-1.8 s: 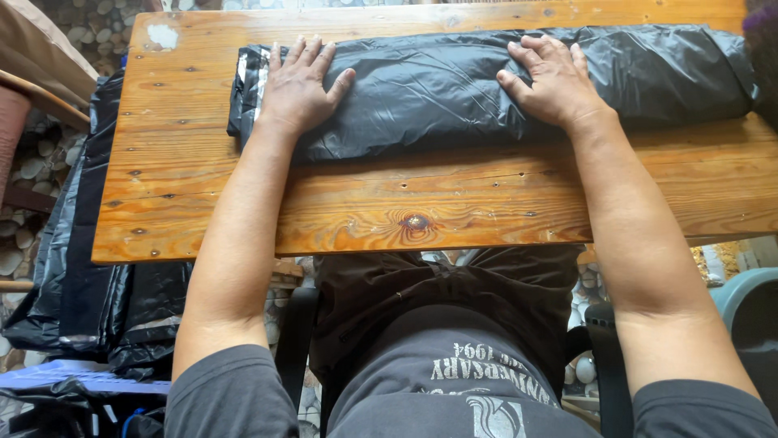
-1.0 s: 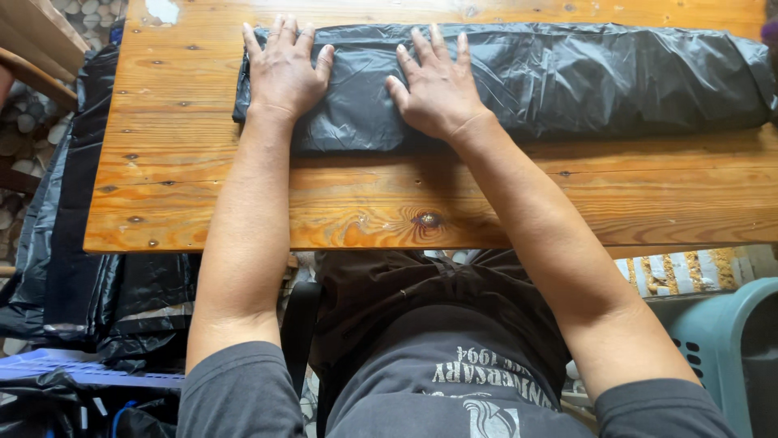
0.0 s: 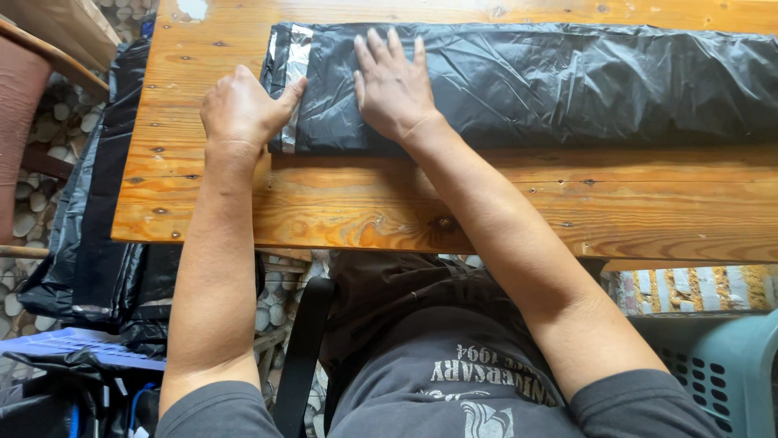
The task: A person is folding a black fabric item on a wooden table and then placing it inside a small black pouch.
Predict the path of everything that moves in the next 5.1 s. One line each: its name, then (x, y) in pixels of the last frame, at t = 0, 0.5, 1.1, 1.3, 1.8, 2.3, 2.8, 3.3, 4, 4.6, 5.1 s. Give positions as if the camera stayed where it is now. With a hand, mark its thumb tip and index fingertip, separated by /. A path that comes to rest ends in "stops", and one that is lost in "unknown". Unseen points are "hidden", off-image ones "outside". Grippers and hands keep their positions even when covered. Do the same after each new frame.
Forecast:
black folded raincoat fabric: (529, 85) (528, 85) (527, 83) (522, 84) (521, 85) (524, 83) (527, 85) (540, 83) (559, 86) (571, 81) (573, 84)
left hand: (307, 85)/(252, 98) (318, 89)/(265, 103) (289, 68)/(270, 74) (277, 80)/(280, 80) (343, 105)/(313, 83) (348, 91)/(325, 74) (343, 98)/(329, 72) (356, 137)/(358, 69) (366, 140)/(391, 92) (419, 63)/(410, 22) (425, 77)/(415, 38)
right hand: (355, 82)/(359, 48) (353, 84)/(354, 44) (353, 84)/(354, 45) (352, 83)/(354, 43) (353, 83)/(354, 43) (353, 83)/(355, 42) (354, 83)/(358, 43) (358, 75)/(369, 41) (406, 55)/(427, 10) (420, 59)/(421, 24) (418, 101)/(423, 56)

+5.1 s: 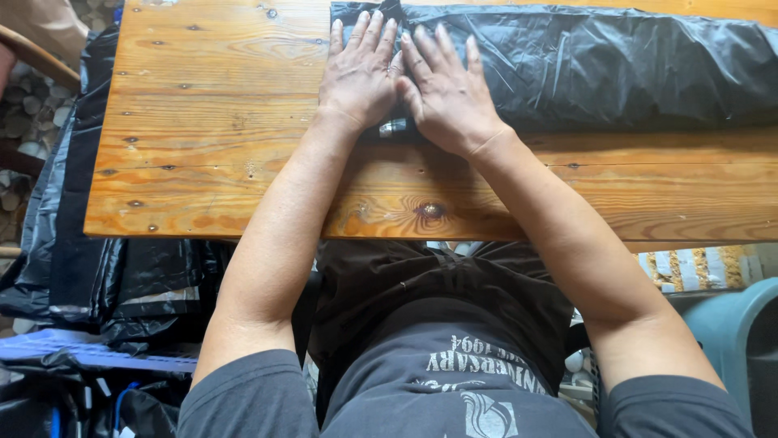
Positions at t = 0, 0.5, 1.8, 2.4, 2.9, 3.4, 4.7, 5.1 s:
black folded raincoat fabric: (553, 71) (568, 70) (564, 73) (566, 72) (565, 73) (568, 74) stops
left hand: (406, 65)/(395, 25) (373, 30)/(360, 1) (392, 87)/(331, 44) (390, 89)/(348, 38) (379, 98)/(355, 44) (411, 112)/(392, 45) (382, 118)/(401, 80) (430, 73)/(421, 23)
right hand: (398, 90)/(402, 43) (401, 96)/(405, 54) (388, 89)/(396, 48) (390, 87)/(391, 59) (417, 86)/(419, 48) (422, 91)/(418, 55) (453, 57)/(468, 9) (448, 68)/(457, 17)

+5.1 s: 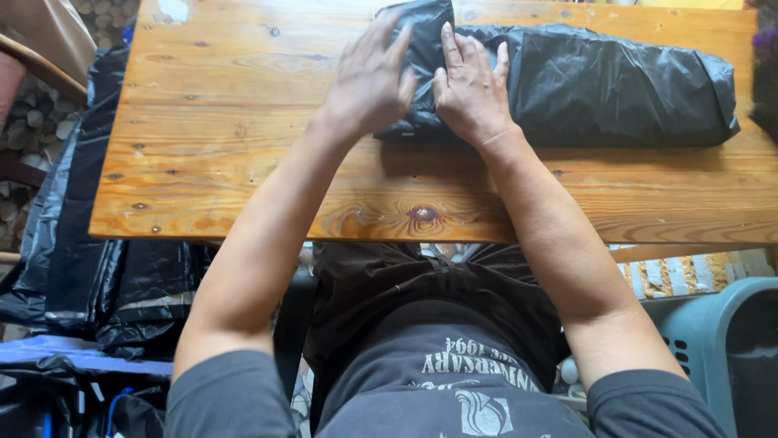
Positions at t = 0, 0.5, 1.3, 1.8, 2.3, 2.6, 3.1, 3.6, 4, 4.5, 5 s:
black folded raincoat fabric: (553, 88) (551, 85) (558, 82) (560, 81) (559, 81) (558, 84) (557, 85) (566, 88) stops
left hand: (422, 80)/(414, 35) (453, 42)/(449, 20) (453, 46)/(447, 13) (400, 17)/(381, 47) (410, 15)/(380, 23) (409, 18)/(377, 23) (412, 17)/(374, 16) (467, 137)/(426, 66) (419, 144)/(411, 78) (400, 135)/(402, 75) (406, 109)/(374, 79)
right hand: (440, 77)/(448, 31) (444, 78)/(450, 45) (430, 117)/(445, 69) (431, 115)/(445, 70) (441, 108)/(449, 68) (448, 100)/(459, 61) (443, 110)/(456, 69) (448, 104)/(455, 66) (458, 89)/(457, 57) (440, 78)/(462, 29) (422, 46)/(432, 46)

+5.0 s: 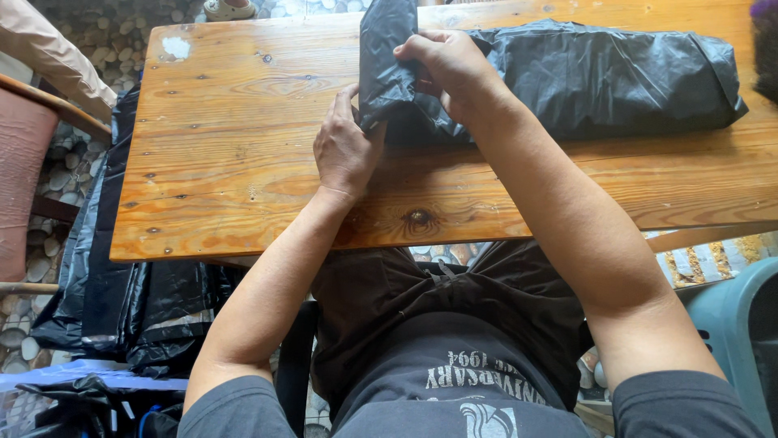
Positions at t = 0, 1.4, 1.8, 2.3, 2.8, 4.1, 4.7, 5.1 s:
black folded raincoat fabric: (550, 83) (538, 81) (539, 82) (542, 82) (534, 84) (517, 100) stops
left hand: (392, 120)/(360, 94) (381, 149)/(371, 93) (426, 72)/(425, 35) (437, 81)/(430, 50) (441, 83)/(425, 55) (465, 119)/(437, 78) stops
right hand: (398, 59)/(407, 58) (430, 86)/(443, 43) (428, 87)/(445, 51) (429, 108)/(435, 75) (494, 93)/(503, 61) (574, 75)/(576, 52) (614, 58)/(595, 47) (605, 69)/(601, 48)

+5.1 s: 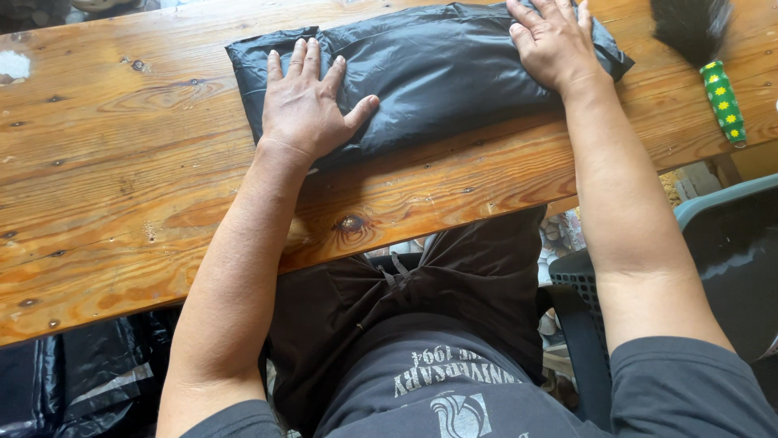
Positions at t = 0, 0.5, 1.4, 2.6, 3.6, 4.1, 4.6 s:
black folded raincoat fabric: (428, 78) (434, 78) (427, 77) (433, 56) (338, 73) stops
left hand: (379, 107)/(343, 64) (379, 106)/(343, 64) (378, 104)/(342, 64) (371, 99)/(336, 60) (369, 147)/(295, 74) (301, 151)/(274, 78) (302, 146)/(265, 77)
right hand: (514, 34)/(508, 11) (511, 32)/(509, 11) (534, 110)/(524, 119) (476, 74)/(516, 81) (410, 125)/(383, 59) (368, 138)/(326, 61) (335, 160)/(317, 104)

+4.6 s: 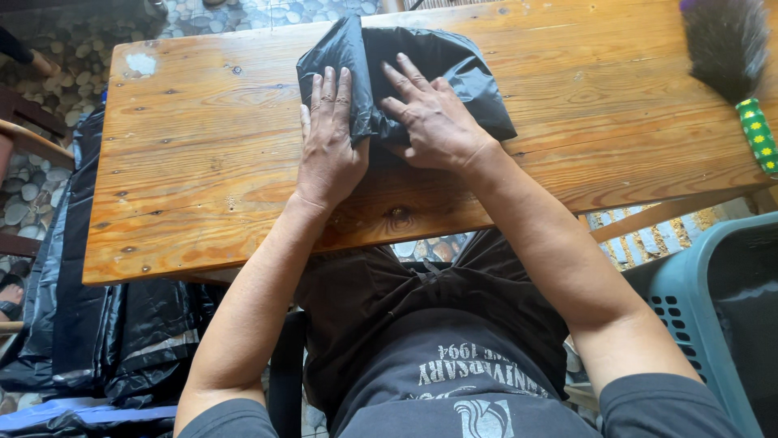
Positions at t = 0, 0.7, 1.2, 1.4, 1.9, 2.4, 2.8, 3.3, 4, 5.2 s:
left hand: (366, 142)/(347, 81) (376, 145)/(357, 84) (376, 136)/(351, 83) (373, 139)/(351, 83) (376, 146)/(361, 88) (389, 137)/(356, 84) (372, 128)/(333, 77) (372, 132)/(342, 80) (380, 152)/(364, 97) (373, 110)/(368, 69)
right hand: (391, 157)/(382, 109) (382, 154)/(361, 105) (367, 137)/(348, 100) (378, 112)/(357, 76) (352, 115)/(346, 79) (350, 128)/(356, 69) (387, 77)/(364, 62) (361, 113)/(348, 84) (382, 80)/(380, 54) (379, 125)/(372, 83)

